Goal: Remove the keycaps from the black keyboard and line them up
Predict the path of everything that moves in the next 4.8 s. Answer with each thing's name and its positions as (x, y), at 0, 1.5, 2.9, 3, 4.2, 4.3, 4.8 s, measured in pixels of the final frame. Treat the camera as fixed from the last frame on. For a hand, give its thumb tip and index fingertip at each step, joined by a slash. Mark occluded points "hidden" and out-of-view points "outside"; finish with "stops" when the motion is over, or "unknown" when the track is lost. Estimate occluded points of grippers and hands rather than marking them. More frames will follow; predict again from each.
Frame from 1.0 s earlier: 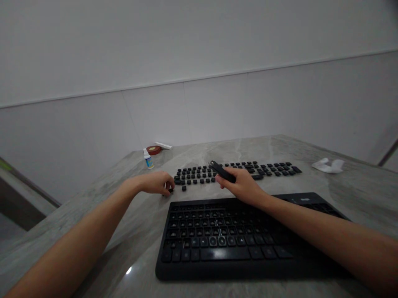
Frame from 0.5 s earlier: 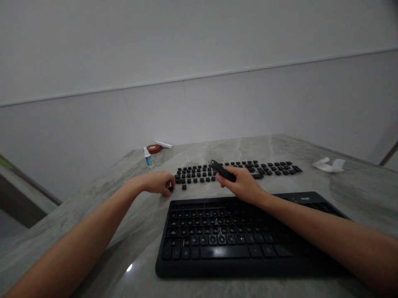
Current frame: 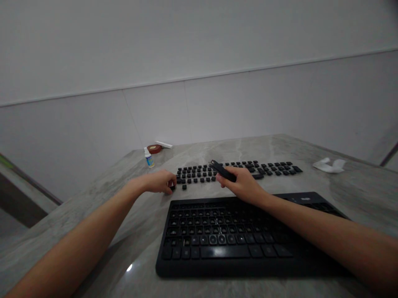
black keycap puller: (223, 171) (223, 171) (224, 172) (224, 172) (223, 174) (223, 175) (225, 209)
wide black keycap: (172, 187) (175, 188) (174, 186) (173, 186) (164, 199) stops
left hand: (170, 193)/(173, 188) (179, 183)/(177, 183) (171, 190)/(172, 187) (169, 190)/(171, 188) (173, 198)/(167, 196) (171, 197)/(167, 195) (199, 207)/(203, 209)
right hand: (218, 178)/(223, 185) (219, 178)/(223, 185) (219, 177)/(224, 185) (219, 178)/(224, 185) (218, 179)/(224, 186) (219, 180)/(224, 187) (226, 207)/(221, 208)

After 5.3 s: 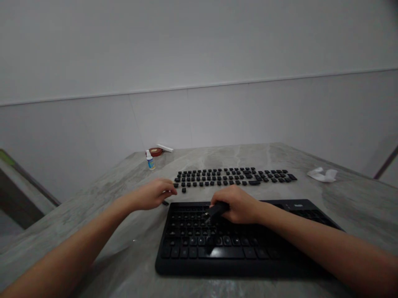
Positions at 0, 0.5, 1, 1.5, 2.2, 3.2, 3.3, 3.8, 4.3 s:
black keycap puller: (217, 211) (220, 193) (234, 178) (232, 180) (233, 179) (233, 180) (233, 180) (232, 185) (231, 185)
wide black keycap: (165, 203) (185, 186) (216, 187) (217, 187) (218, 188) (219, 190) (220, 190) stops
left hand: (174, 199)/(180, 200) (187, 191)/(183, 191) (224, 192)/(220, 188) (225, 194)/(222, 187) (226, 194)/(225, 189) (225, 193)/(221, 183) (225, 194)/(222, 183) (223, 191)/(222, 183) (224, 191)/(223, 185)
right hand: (221, 211)/(214, 212) (217, 199)/(219, 201) (222, 189)/(225, 195) (222, 190)/(228, 198) (223, 189)/(229, 198) (223, 189)/(231, 199) (224, 190)/(230, 199) (225, 193)/(230, 199) (225, 194)/(231, 201)

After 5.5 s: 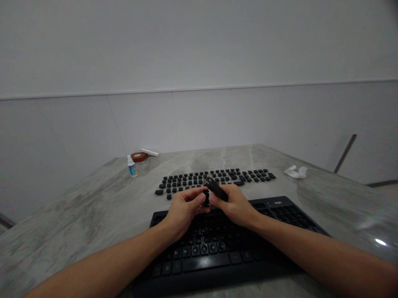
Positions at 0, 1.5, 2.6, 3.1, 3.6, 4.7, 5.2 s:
wide black keycap: (206, 198) (205, 201) hidden (204, 194) (158, 192) (160, 200) (160, 200)
left hand: (210, 196)/(210, 191) (209, 197)/(209, 193) (211, 203)/(212, 195) (207, 197)/(207, 187) (154, 197)/(156, 192) (153, 192)/(157, 191) (157, 193)/(157, 190)
right hand: (210, 198)/(217, 204) (210, 199)/(218, 205) (210, 198)/(217, 204) (207, 194)/(216, 199) (210, 193)/(215, 194) (210, 196)/(214, 196) (210, 197)/(214, 198)

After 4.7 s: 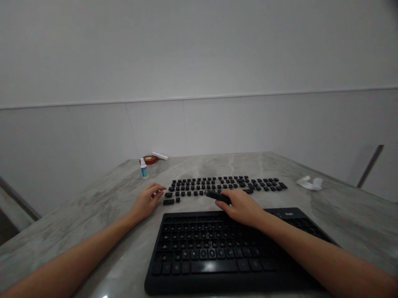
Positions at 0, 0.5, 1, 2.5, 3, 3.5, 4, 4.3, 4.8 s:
black keycap puller: (218, 197) (218, 198) (218, 198) (218, 197) (216, 201) (215, 201) (214, 202) (214, 204) (216, 211)
left hand: (164, 194)/(167, 193) (166, 195)/(167, 192) (171, 195)/(169, 195) (177, 201)/(178, 195) (175, 250)/(187, 237) (180, 259)/(190, 243) (186, 262)/(190, 254) (186, 263)/(189, 257) (162, 189)/(165, 189)
right hand: (218, 202)/(222, 203) (218, 203)/(222, 204) (217, 202)/(222, 205) (218, 203)/(222, 205) (218, 207)/(219, 205) (220, 207)/(215, 201) (220, 207)/(214, 201) (219, 206)/(213, 201) (220, 206)/(215, 208)

